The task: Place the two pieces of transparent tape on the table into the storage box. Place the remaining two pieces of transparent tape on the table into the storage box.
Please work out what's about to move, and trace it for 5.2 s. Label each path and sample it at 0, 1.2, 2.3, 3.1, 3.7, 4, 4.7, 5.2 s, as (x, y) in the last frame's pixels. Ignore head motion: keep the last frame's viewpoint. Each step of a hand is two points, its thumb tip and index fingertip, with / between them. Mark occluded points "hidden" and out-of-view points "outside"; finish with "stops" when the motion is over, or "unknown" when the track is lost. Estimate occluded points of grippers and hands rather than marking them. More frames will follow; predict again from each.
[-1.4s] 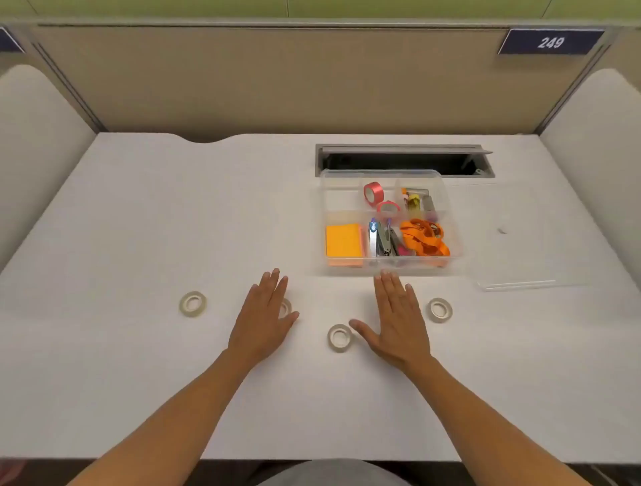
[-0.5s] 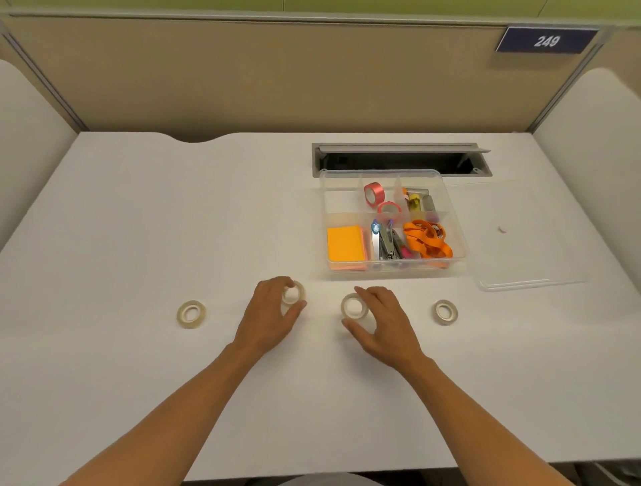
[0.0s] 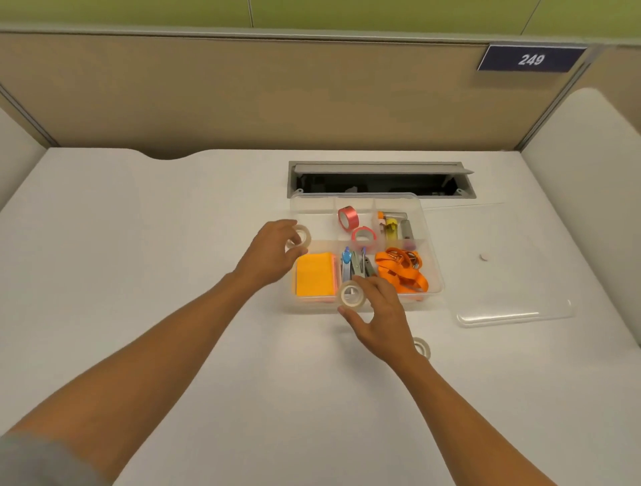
transparent tape roll: (298, 238) (310, 222) hidden hidden hidden hidden hidden hidden
transparent tape roll: (352, 295) (327, 212) (313, 233) stops
transparent tape roll: (143, 350) (143, 350) (143, 350) (143, 350) (143, 350) (143, 350) (177, 346) (241, 293)
transparent tape roll: (419, 349) (419, 349) (419, 349) (419, 349) (419, 349) (419, 349) (406, 351) (379, 303)
left hand: (305, 248)/(298, 244) (291, 219)/(283, 211) (289, 226)/(287, 221) (290, 225)/(287, 222) (266, 274)/(263, 270) (222, 334)/(211, 315) (178, 357)/(176, 338) (254, 298)/(240, 280)
right hand: (341, 307)/(354, 279) (330, 228)/(320, 201) (314, 239)/(304, 228) (325, 230)/(296, 210) (407, 284)/(411, 263) (408, 353)/(422, 328) (392, 361)/(410, 339) (366, 309)/(374, 301)

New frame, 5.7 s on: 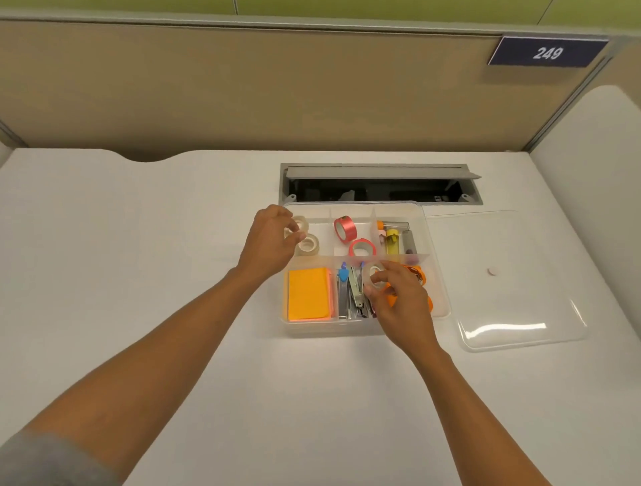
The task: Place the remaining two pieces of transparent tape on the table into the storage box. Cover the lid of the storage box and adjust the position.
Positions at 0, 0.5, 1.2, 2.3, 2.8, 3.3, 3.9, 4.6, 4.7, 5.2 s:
transparent tape roll: (376, 276) (368, 269) (364, 271) (344, 256) (308, 221) (301, 230) (307, 229) stops
left hand: (303, 231)/(296, 229) (310, 222)/(299, 219) (313, 230)/(307, 216) (299, 224)/(301, 209) (285, 224)/(280, 217) (284, 225)/(279, 217) (284, 225)/(279, 218) (289, 237)/(277, 227) (289, 255)/(275, 241) (285, 307)/(278, 288)
right hand: (367, 285)/(370, 280) (360, 278)/(362, 271) (355, 282)/(358, 272) (336, 269)/(337, 260) (316, 228)/(311, 219) (306, 241)/(301, 230) (314, 236)/(306, 221) (499, 322)/(503, 318) (498, 334)/(511, 333) (488, 352)/(521, 354)

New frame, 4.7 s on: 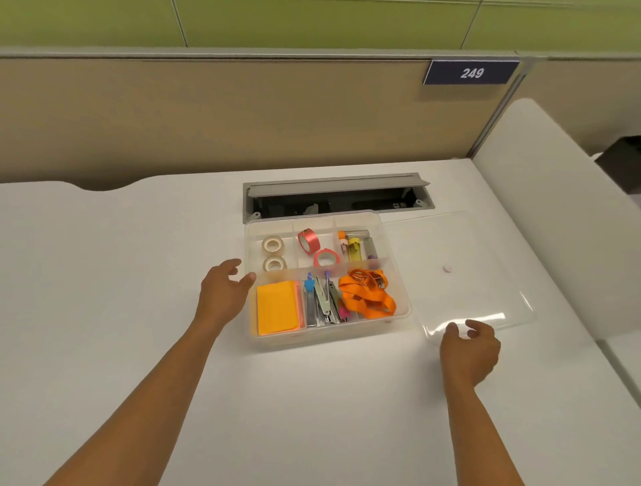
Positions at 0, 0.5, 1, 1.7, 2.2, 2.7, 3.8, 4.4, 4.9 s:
clear plastic lid: (454, 271) (454, 273) (462, 272) (345, 235) (321, 287) (327, 276) (319, 271) stops
left hand: (253, 271)/(239, 259) (252, 323)/(244, 305) (252, 323)/(244, 306) (191, 239)/(231, 248) (215, 299)/(218, 284) (241, 304)/(239, 293) (246, 297)/(242, 292) (276, 237)/(251, 220) (272, 235)/(250, 223)
right hand: (455, 327)/(466, 324) (449, 345)/(478, 343) (460, 317)/(472, 310) (446, 270)/(445, 271) (427, 272)/(438, 246) (405, 274)/(408, 258) (390, 259)/(390, 246) (355, 227)/(370, 209) (367, 220)/(374, 209)

